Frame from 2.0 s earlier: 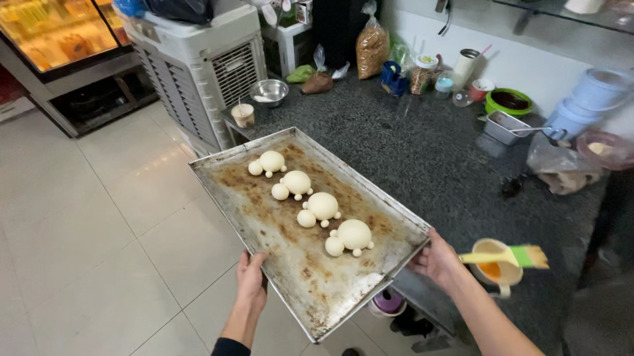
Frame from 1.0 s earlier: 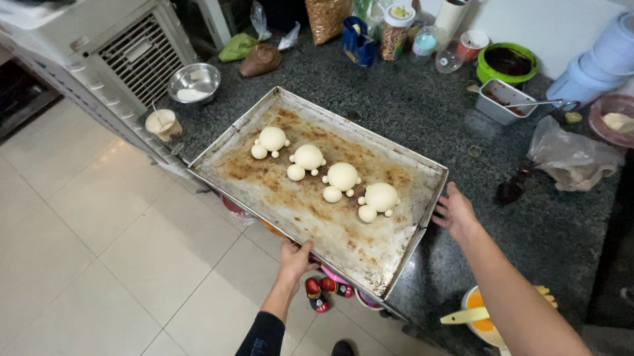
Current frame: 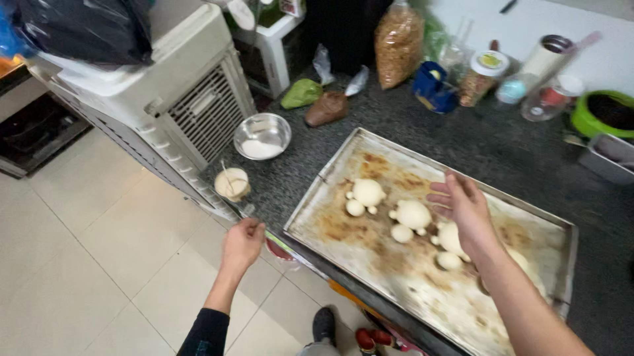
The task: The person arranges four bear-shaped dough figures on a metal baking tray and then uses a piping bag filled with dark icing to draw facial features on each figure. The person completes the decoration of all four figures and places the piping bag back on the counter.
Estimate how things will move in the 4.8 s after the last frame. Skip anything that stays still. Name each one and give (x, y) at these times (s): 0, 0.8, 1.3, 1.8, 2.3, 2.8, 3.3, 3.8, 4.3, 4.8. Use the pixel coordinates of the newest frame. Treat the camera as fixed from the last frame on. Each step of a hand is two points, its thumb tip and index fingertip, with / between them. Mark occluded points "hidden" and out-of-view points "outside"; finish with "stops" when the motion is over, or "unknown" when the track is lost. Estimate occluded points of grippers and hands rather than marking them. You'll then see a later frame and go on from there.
left hand: (264, 226)/(261, 227) (265, 215)/(266, 221) (406, 253)/(402, 244) (471, 267)/(471, 262) (407, 213)/(408, 210) (358, 165)/(357, 163) (370, 166)/(367, 167) (373, 171)/(371, 173) (390, 172)/(387, 173) (389, 183)/(389, 185)
right hand: (450, 177)/(443, 175) (443, 204)/(432, 203) (464, 258)/(448, 252) (485, 275)/(477, 279) (423, 228)/(417, 233) (413, 213)/(407, 218) (428, 215)/(420, 218) (436, 218)/(427, 221) (443, 223)/(433, 227) (448, 228)/(437, 230)

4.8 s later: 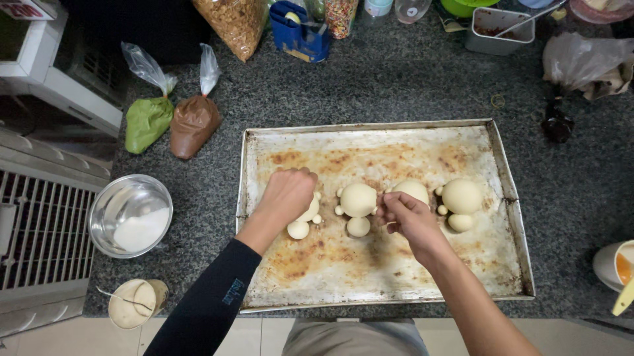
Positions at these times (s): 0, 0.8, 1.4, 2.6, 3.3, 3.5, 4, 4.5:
left hand: (306, 185)/(307, 187) (278, 214)/(273, 215) (279, 216)/(274, 218) (308, 219)/(302, 220) (298, 199)/(292, 200) (299, 197)/(293, 200) (350, 183)/(345, 183) (363, 176)/(358, 179)
right hand: (388, 196)/(379, 203) (369, 199)/(362, 208) (369, 200)/(361, 210) (380, 204)/(371, 214) (381, 205)/(371, 215) (383, 206)/(373, 213) (431, 195)/(419, 202) (450, 191)/(439, 199)

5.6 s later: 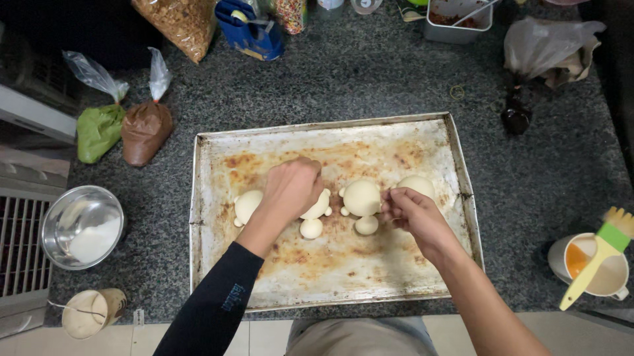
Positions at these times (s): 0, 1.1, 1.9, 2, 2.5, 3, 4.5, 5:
left hand: (315, 176)/(311, 180) (290, 209)/(283, 211) (295, 215)/(289, 217) (294, 215)/(289, 217) (319, 219)/(311, 222) (319, 220)/(312, 220) (305, 194)/(299, 197) (400, 205)/(395, 203)
right hand: (395, 192)/(384, 199) (381, 195)/(371, 203) (369, 200)/(361, 208) (373, 200)/(364, 208) (379, 197)/(371, 206) (385, 196)/(375, 205) (388, 195)/(379, 203) (409, 209)/(401, 215)

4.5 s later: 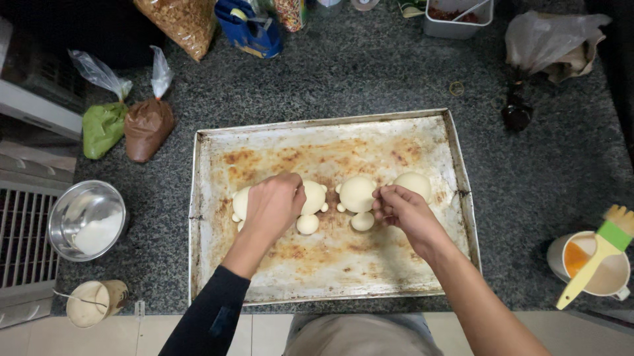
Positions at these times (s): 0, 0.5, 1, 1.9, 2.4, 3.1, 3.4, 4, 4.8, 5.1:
left hand: (301, 187)/(295, 190) (393, 199)/(389, 197) (414, 205)/(407, 205) (348, 174)/(344, 176) (348, 174)/(344, 177) (350, 174)/(345, 176) (351, 178)/(347, 181) (379, 165)/(373, 169) (379, 170)/(374, 174) (364, 191)/(357, 193)
right hand: (385, 189)/(376, 198) (403, 203)/(396, 209) (426, 208)/(422, 218) (429, 184)/(419, 192) (429, 185)/(419, 194) (429, 185)/(419, 194) (429, 185)/(419, 195) (442, 187)/(431, 196) (451, 192)/(439, 200) (435, 192)/(425, 201)

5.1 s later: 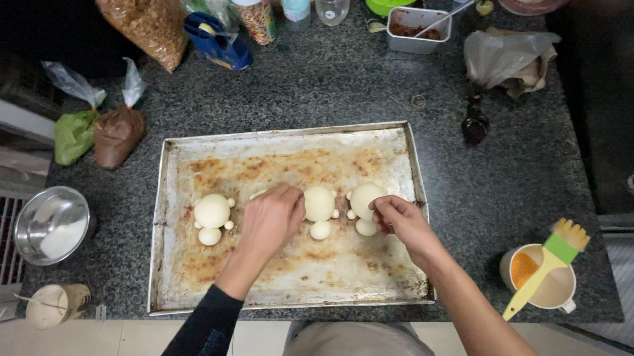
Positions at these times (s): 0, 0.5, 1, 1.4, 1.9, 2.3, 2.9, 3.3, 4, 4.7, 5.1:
left hand: (301, 201)/(296, 203) (297, 216)/(293, 216) (304, 216)/(297, 219) (318, 219)/(311, 223) (324, 220)/(318, 221) (310, 205)/(303, 207) (315, 198)/(308, 201) (356, 183)/(350, 184) (360, 174)/(357, 176) (368, 171)/(364, 173) (387, 171)/(382, 173)
right hand: (379, 203)/(371, 211) (367, 206)/(359, 215) (369, 208)/(361, 217) (376, 209)/(368, 217) (381, 210)/(373, 217) (382, 209)/(374, 217) (417, 186)/(410, 188) (402, 191)/(402, 167) (397, 207)/(397, 174) stops

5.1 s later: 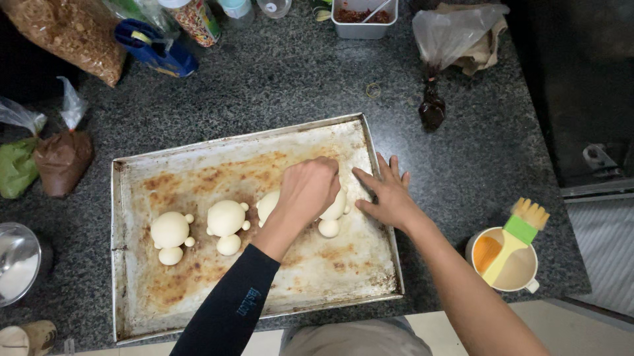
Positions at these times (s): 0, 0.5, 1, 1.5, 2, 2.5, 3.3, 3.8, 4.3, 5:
left hand: (334, 176)/(329, 179) (335, 181)/(332, 182) (306, 209)/(302, 210) (307, 216)/(302, 216) (315, 213)/(309, 215) (330, 221)/(325, 223) (321, 199)/(314, 202) (296, 205)/(288, 207) (68, 325)/(70, 323) outside
right hand: (357, 207)/(354, 171) (357, 207)/(354, 170) (356, 208)/(352, 172) (355, 208)/(353, 173) (355, 208)/(354, 173) (354, 208)/(352, 173) (354, 208)/(352, 171) (376, 175)/(380, 150) (191, 221)/(184, 215) outside/(8, 327)

